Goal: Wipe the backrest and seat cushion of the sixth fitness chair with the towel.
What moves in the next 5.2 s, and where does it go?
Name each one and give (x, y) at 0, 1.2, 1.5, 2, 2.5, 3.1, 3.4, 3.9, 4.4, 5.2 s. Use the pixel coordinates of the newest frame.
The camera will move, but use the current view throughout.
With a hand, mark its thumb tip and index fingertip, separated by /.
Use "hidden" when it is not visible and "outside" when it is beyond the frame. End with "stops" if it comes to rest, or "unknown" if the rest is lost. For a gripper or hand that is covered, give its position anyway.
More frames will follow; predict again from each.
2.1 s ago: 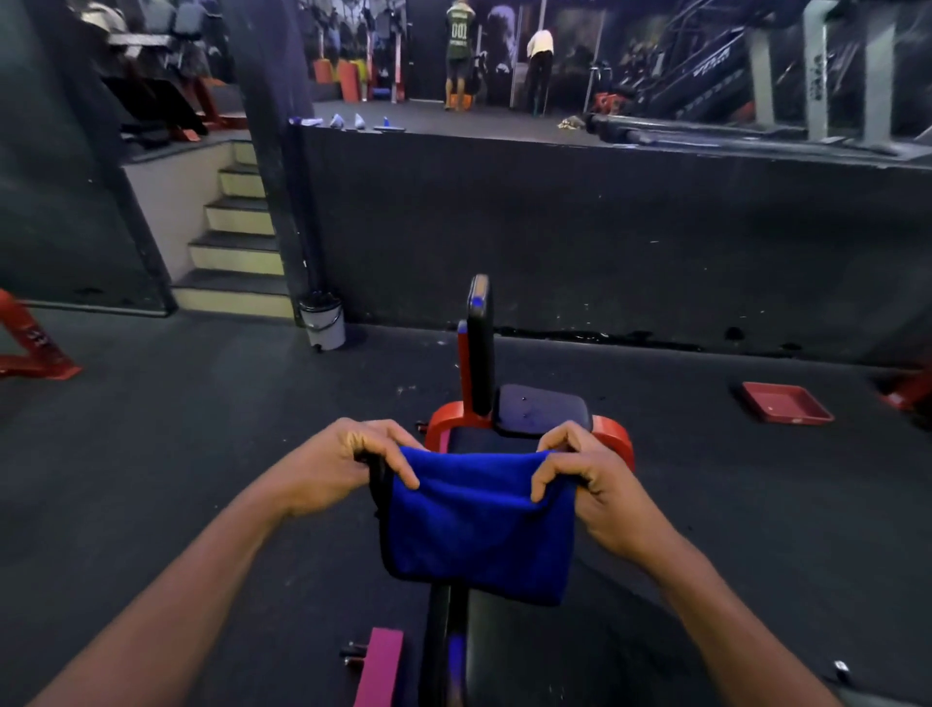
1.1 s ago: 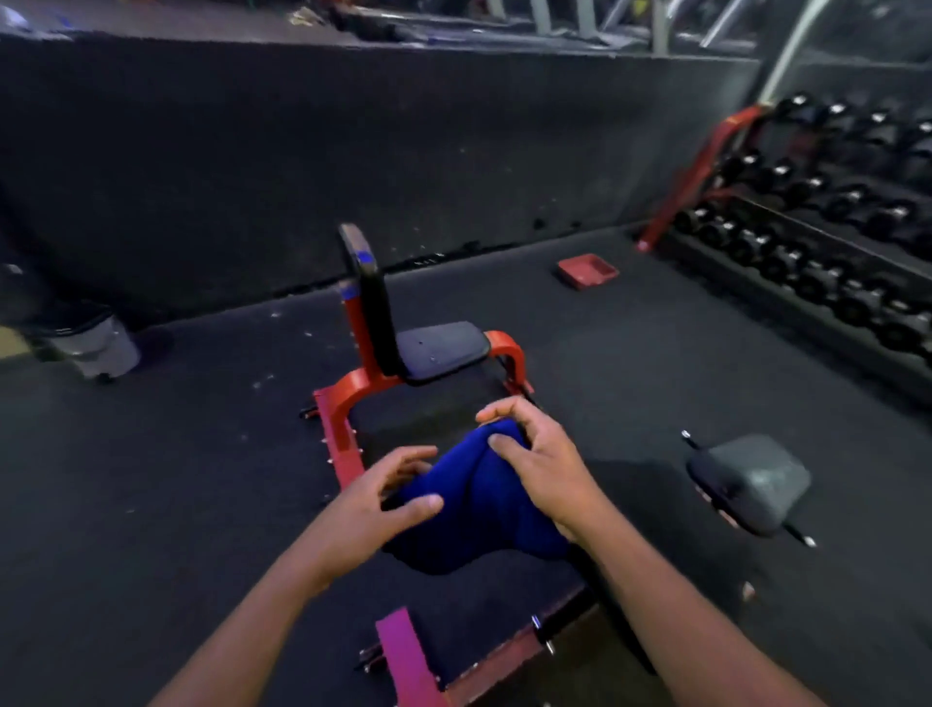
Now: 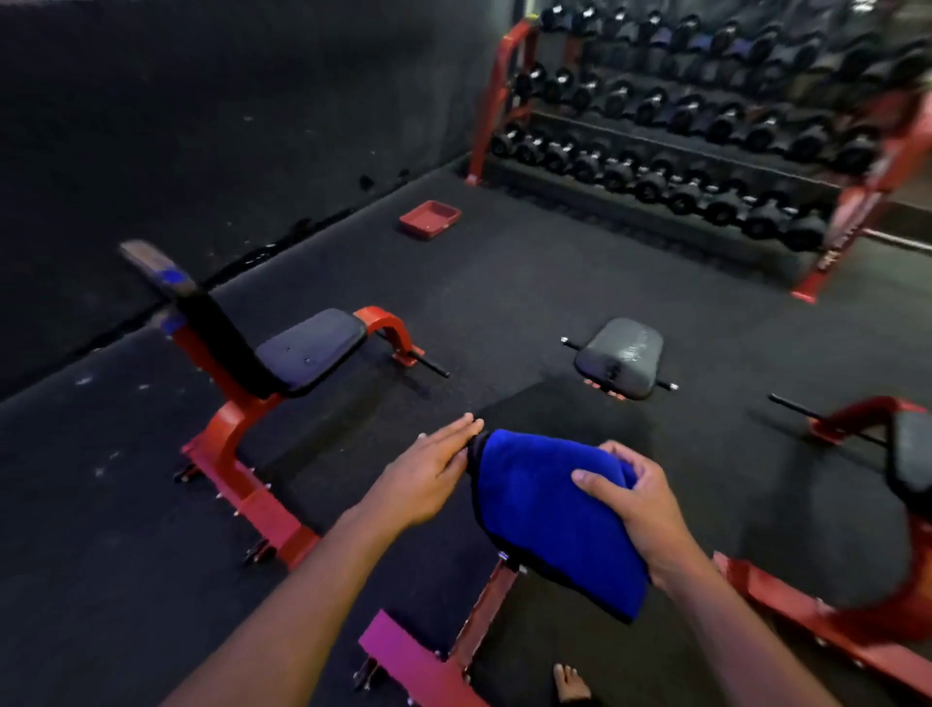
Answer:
blue towel with black trim: (556, 515) (542, 491) (540, 486) (486, 490) (518, 511) (571, 492) (490, 431) (593, 508) (497, 432) (495, 431)
left hand: (462, 451)/(478, 420) (456, 447)/(472, 429) (449, 427)/(474, 427) (449, 412)/(491, 421) (499, 413)/(527, 427) (568, 444)/(615, 469) (557, 436)/(609, 467) (557, 439)/(607, 463) (558, 437)/(608, 460) (556, 431)/(608, 454)
right hand: (565, 482)/(588, 487) (588, 465)/(599, 475) (591, 466)/(600, 477) (540, 519)/(531, 526) (569, 503)/(566, 529) (577, 465)/(639, 501) (470, 413)/(515, 434) (613, 486)/(666, 515) (493, 426)/(536, 434) (492, 424)/(530, 437)

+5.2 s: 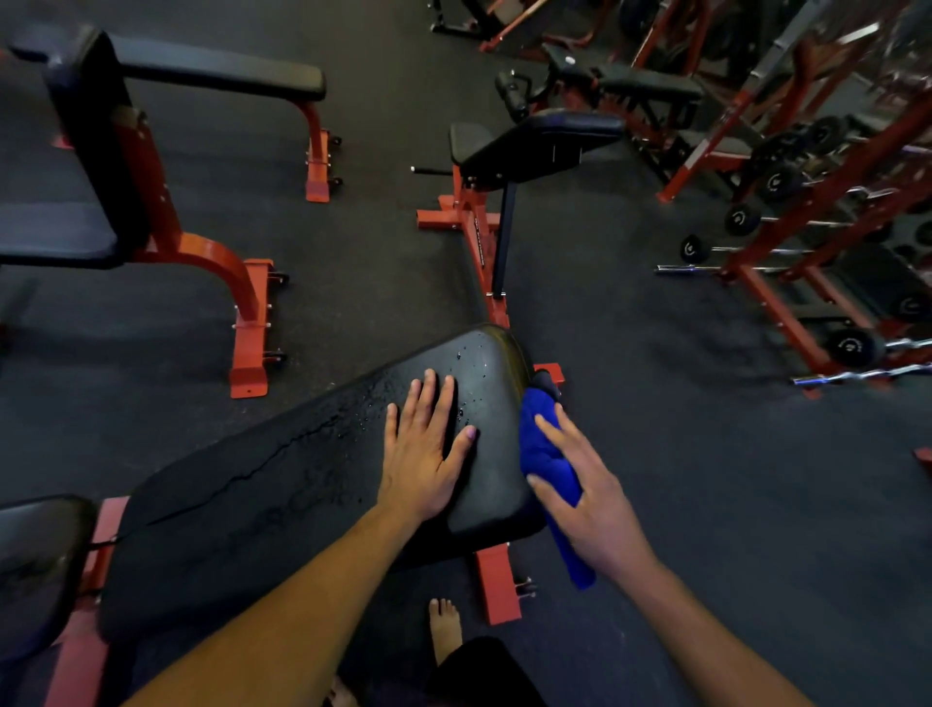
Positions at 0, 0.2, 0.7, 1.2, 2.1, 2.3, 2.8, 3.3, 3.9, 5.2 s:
blue towel with black trim: (548, 461) (544, 451) (509, 354) (532, 397) (556, 406) (576, 462) (546, 507) (428, 567) (531, 534) (405, 576)
left hand: (467, 428)/(444, 378) (467, 428)/(445, 378) (467, 425)/(448, 377) (473, 432)/(450, 380) (501, 449)/(507, 388) (479, 466)/(505, 403) (460, 458)/(498, 407) stops
right hand: (530, 481)/(534, 420) (521, 460)/(526, 403) (482, 344)/(477, 312) (516, 411)/(524, 359) (539, 414)/(567, 380) (564, 455)/(595, 440) (540, 503)/(577, 496) (405, 559)/(448, 566) (523, 529)/(563, 532) (406, 563)/(445, 564)

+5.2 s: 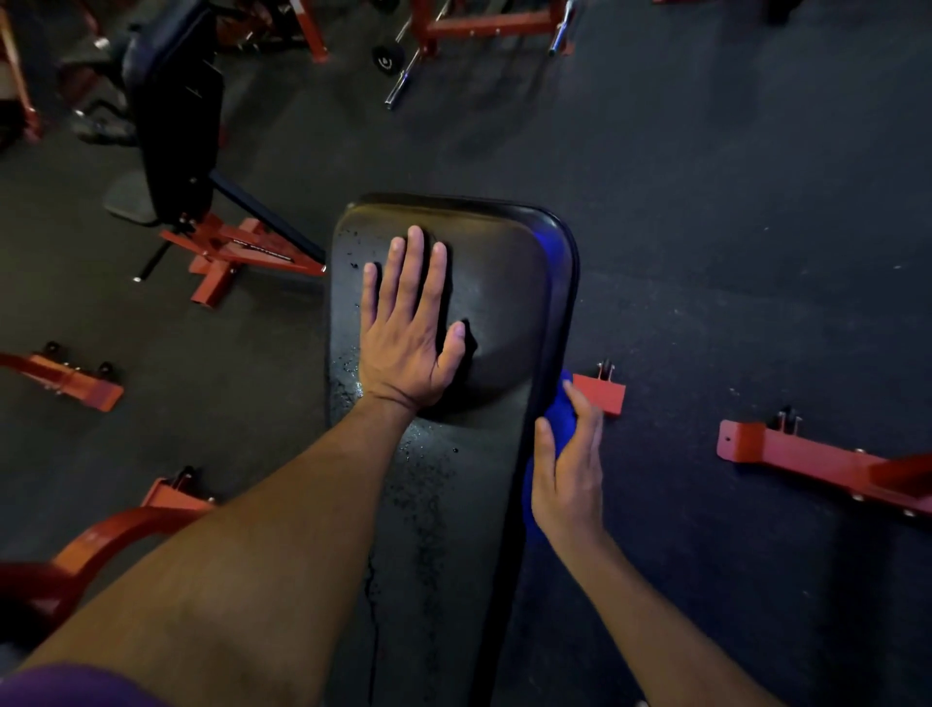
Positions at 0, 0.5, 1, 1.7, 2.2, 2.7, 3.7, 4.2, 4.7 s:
blue towel with black trim: (556, 430) (580, 335) (610, 217) (313, 228) (322, 369) (311, 253) (307, 321) (304, 421) (304, 547)
left hand: (459, 315)/(430, 245) (459, 318)/(433, 248) (451, 312)/(426, 245) (391, 403)/(343, 399) (381, 411)/(336, 412) (375, 416)/(331, 419) (374, 422)/(330, 425) (358, 568)/(361, 619) (357, 567)/(351, 619)
right hand: (544, 422)/(564, 385) (560, 351)/(580, 316) (603, 179)/(619, 136) (300, 249)/(300, 247) (320, 395)/(316, 412) (316, 281)/(307, 316) (316, 345)/(312, 365) (306, 424)/(298, 443) (311, 553)/(314, 554)

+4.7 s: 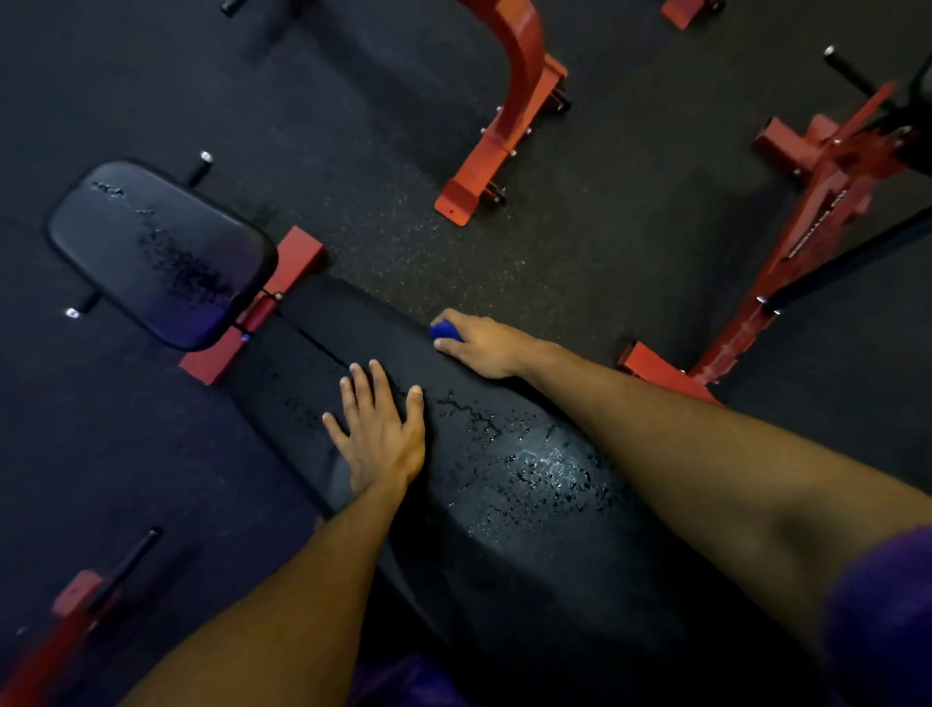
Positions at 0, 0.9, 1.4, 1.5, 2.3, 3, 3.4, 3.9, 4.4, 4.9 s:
blue towel with black trim: (447, 332) (438, 330) (491, 361) (446, 339) (360, 287) (388, 307) (312, 266) (401, 309) (304, 266) (336, 241)
left hand: (412, 388)/(369, 362) (410, 387)/(371, 360) (408, 384)/(371, 355) (411, 383)/(374, 355) (328, 335)/(298, 320) (327, 334)/(295, 318) (328, 332)/(296, 315) (327, 333)/(295, 315) (323, 329)/(297, 314) (337, 338)/(304, 315)
right hand: (438, 345)/(438, 337) (433, 345)/(430, 332) (477, 372)/(470, 351) (442, 354)/(442, 336) (350, 293)/(359, 290) (377, 309)/(367, 290) (302, 275)/(309, 273) (395, 320)/(383, 299) (299, 274)/(306, 269) (297, 243)/(308, 203)

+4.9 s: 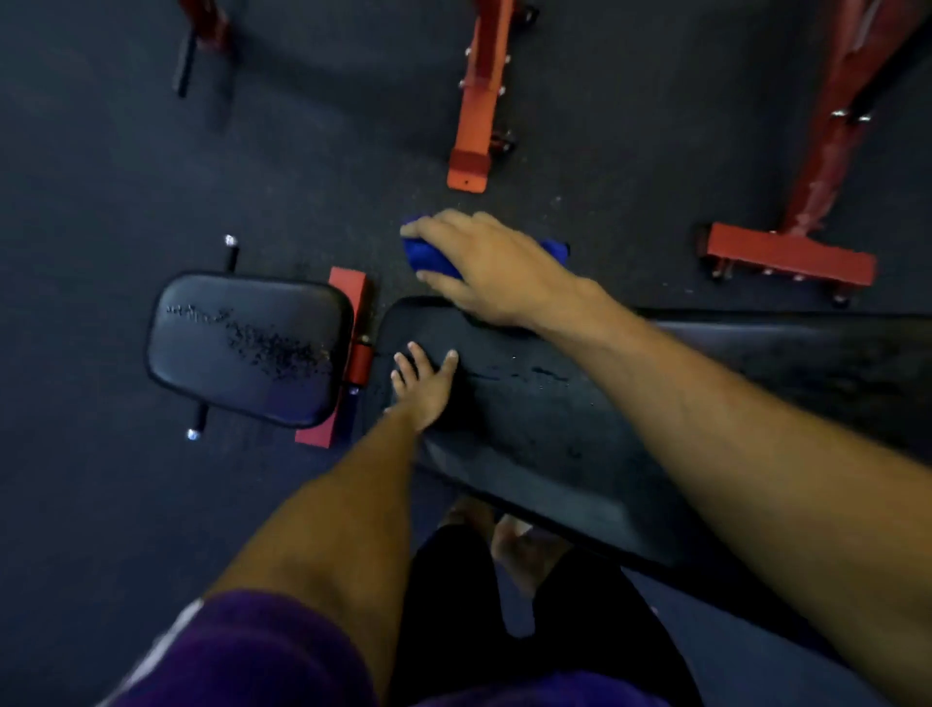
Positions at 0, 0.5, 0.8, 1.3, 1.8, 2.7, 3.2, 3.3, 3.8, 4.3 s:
blue towel with black trim: (451, 257) (802, 649) outside outside (805, 661) (734, 623) (576, 548) (635, 570) (616, 560) (799, 630)
left hand: (462, 355)/(413, 349) (682, 479)/(717, 406) (827, 599)/outside (754, 540)/(871, 549) (754, 544)/(870, 547) (747, 537)/(856, 550) (745, 541)/(854, 546) stops
right hand: (419, 276)/(406, 232) (835, 641)/(870, 572) outside outside (804, 638)/(883, 688) (755, 619)/(831, 679) (579, 529)/(623, 563) (671, 563)/(725, 611) (616, 541)/(666, 580) (800, 612)/(880, 683)

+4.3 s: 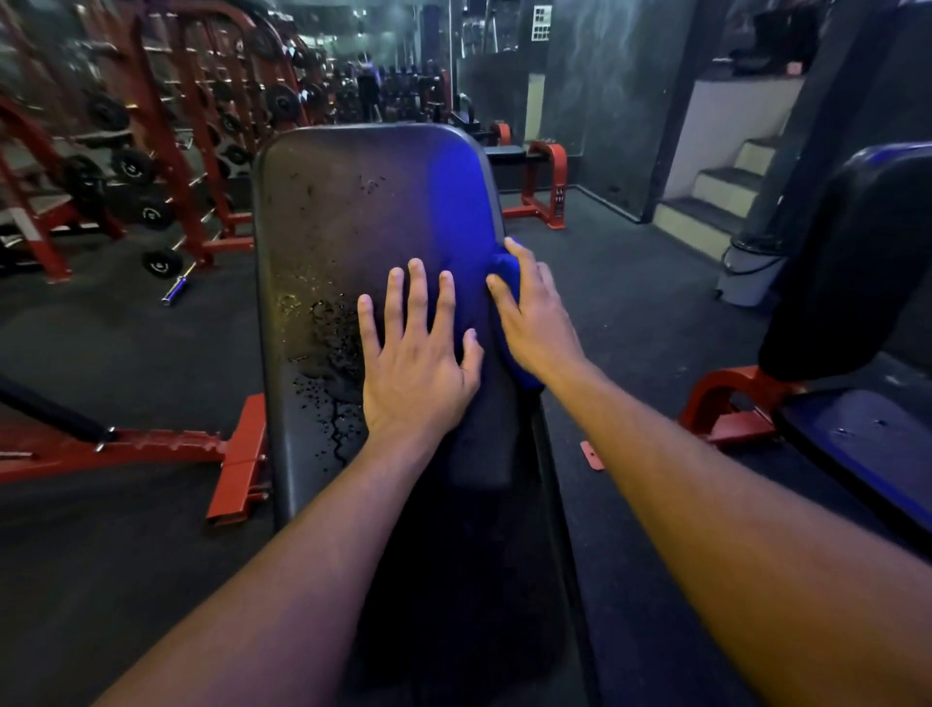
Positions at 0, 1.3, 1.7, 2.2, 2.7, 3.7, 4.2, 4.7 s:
blue towel with black trim: (505, 292) (593, 631) (551, 458) (557, 476) (640, 669) (599, 631) outside outside
left hand: (464, 334)/(436, 276) (496, 522)/(476, 454) (493, 519)/(473, 453) (495, 519)/(473, 452) (512, 627)/(485, 547) (523, 663)/(498, 581) (524, 664)/(499, 581) (521, 672)/(497, 587)
right hand: (493, 291)/(508, 252) (577, 640)/(580, 584) (540, 468)/(551, 429) (538, 473)/(553, 444) (637, 663)/(646, 610) (587, 619)/(587, 596) outside outside

